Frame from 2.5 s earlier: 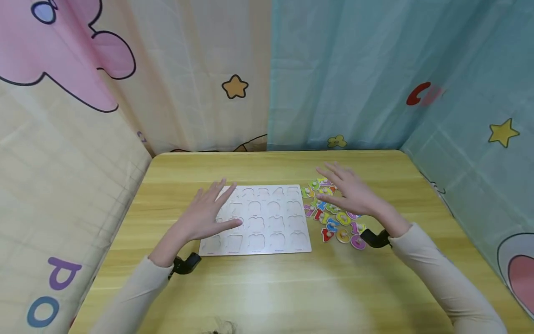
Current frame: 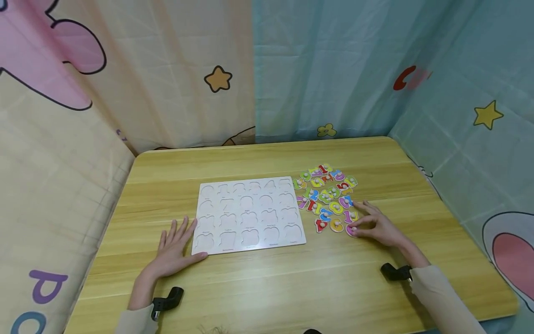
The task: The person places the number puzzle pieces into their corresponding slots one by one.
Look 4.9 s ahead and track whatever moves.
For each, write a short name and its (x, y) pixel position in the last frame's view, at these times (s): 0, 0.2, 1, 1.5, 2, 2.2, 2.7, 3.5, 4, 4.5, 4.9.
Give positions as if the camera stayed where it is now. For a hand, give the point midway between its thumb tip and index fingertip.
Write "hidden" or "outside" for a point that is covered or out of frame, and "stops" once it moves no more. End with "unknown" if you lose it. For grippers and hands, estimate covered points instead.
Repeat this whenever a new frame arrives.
pink number 0 puzzle piece: (351, 230) (352, 230) (307, 194) (260, 187) (223, 189) (214, 191) (207, 193) stops
right hand: (352, 231) (352, 232) (305, 196) (256, 189) (218, 191) (209, 192) (201, 194) (203, 193) (205, 194) (252, 173) (305, 168)

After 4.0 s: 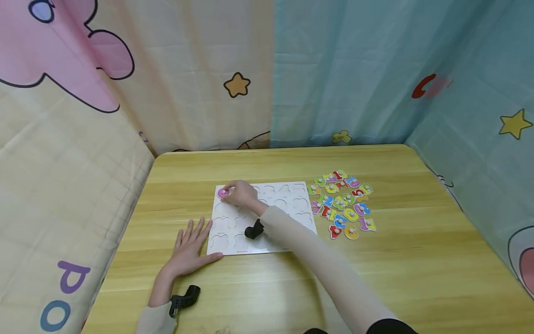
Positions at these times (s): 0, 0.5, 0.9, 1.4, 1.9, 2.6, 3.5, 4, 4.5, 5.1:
orange number 1 puzzle piece: (340, 184) (340, 184) (340, 184) (340, 184) (342, 185) (341, 184) (276, 186) (246, 192) (238, 192) (236, 192)
right hand: (220, 195) (266, 176) (320, 172) (339, 184) (341, 186) (339, 186) (273, 187) (243, 191) (234, 192) (233, 192)

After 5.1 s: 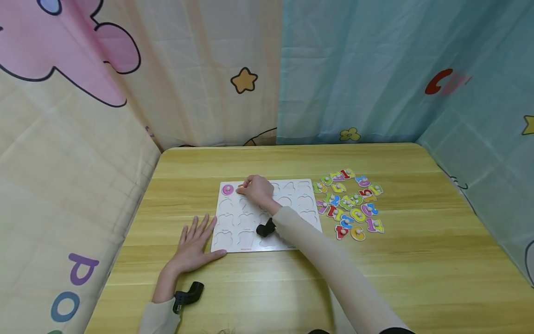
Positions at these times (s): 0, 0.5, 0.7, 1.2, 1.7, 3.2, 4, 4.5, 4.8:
blue number 2 puzzle piece: (346, 222) (346, 222) (346, 222) (346, 222) (346, 222) (346, 223) (346, 216) (322, 200) (296, 191)
right hand: (238, 190) (238, 190) (239, 190) (241, 194) (272, 183) (344, 221) (345, 219) (320, 202) (295, 192)

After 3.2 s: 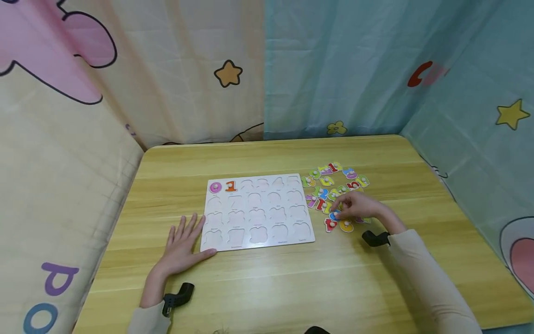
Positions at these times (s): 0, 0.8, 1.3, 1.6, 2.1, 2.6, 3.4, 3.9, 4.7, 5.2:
blue number 2 puzzle piece: (335, 216) (335, 210) (311, 195) (285, 187) (252, 184) (245, 185) stops
right hand: (333, 215) (335, 213) (310, 197) (284, 188) (251, 182) (244, 184) (243, 185) (249, 190) (316, 186) (350, 181)

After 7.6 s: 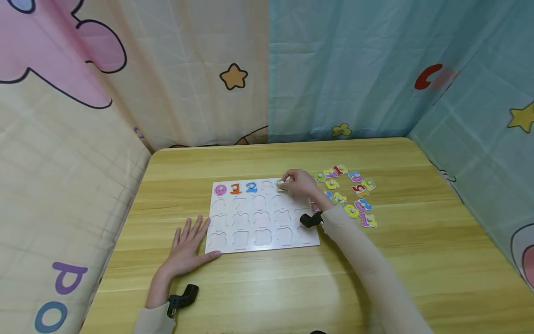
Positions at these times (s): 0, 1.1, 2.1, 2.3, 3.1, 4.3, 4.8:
green number 3 puzzle piece: (282, 184) (266, 186) stops
red number 4 puzzle piece: (335, 228) (335, 228) (335, 228) (335, 228) (335, 228) (330, 223) (303, 193)
right hand: (280, 185) (264, 186) (277, 183) (292, 178) (332, 220) (332, 226) (301, 199)

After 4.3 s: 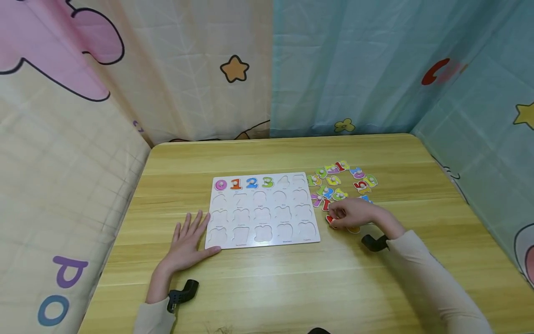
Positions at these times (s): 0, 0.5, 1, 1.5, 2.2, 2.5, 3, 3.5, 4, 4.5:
red number 4 puzzle piece: (331, 220) (304, 190) (284, 181) stops
right hand: (333, 223) (303, 196) (283, 183) (281, 182) (281, 183) (282, 184) (295, 185) (329, 175) (332, 182) (335, 182)

